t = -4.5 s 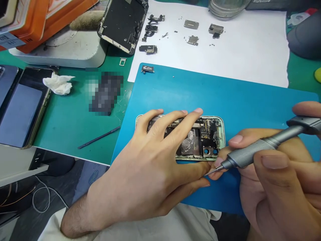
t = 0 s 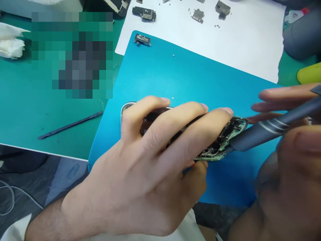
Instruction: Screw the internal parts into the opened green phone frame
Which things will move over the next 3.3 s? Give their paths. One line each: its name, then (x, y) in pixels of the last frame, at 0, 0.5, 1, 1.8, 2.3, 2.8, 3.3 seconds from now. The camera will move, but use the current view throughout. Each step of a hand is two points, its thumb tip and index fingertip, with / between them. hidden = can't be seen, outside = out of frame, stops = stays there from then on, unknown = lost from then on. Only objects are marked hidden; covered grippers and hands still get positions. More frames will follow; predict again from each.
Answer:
left hand: (197, 159)/(227, 122) (191, 151)/(219, 118) (190, 154)/(214, 151) (186, 155)/(208, 166) (184, 156)/(208, 166) (172, 150)/(207, 166) (197, 153)/(205, 143)

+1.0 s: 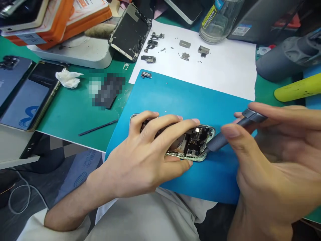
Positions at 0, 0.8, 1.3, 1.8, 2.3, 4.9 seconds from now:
gray precision screwdriver: hidden (236, 138) (233, 141) outside hidden hidden
left hand: (177, 152)/(194, 150) (173, 153)/(191, 163) (172, 153)/(191, 163) (165, 149)/(192, 164) (179, 150)/(188, 145) (169, 145)/(176, 124)

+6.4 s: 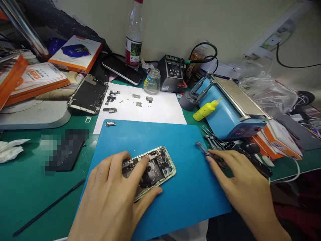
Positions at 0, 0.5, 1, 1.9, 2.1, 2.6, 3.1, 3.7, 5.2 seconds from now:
opened green phone frame: (143, 174) (144, 175) (145, 165) (146, 177) (145, 175) (149, 173) stops
gray precision screwdriver: hidden hidden hidden hidden (225, 142) (173, 103) (167, 102) (168, 149) (172, 149)
left hand: (146, 179)/(144, 156) (141, 185)/(141, 160) (149, 174)/(140, 158) (143, 190)/(152, 162) (140, 188)/(152, 160) (144, 187)/(156, 159) (156, 177)/(157, 158) (151, 171)/(155, 158) (149, 168)/(152, 156)
right hand: (211, 157)/(210, 150) (229, 141)/(224, 142) (208, 140)/(215, 142) (220, 140)/(218, 144) (220, 136)/(224, 140) (171, 98)/(168, 98) (165, 96)/(163, 96) (167, 147)/(170, 124) (169, 150)/(176, 127)

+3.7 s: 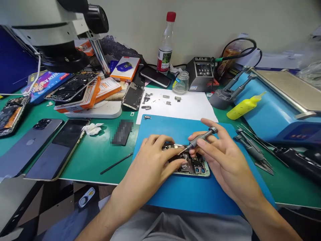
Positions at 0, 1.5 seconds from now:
right hand: (198, 136)/(200, 120) (199, 142)/(206, 124)

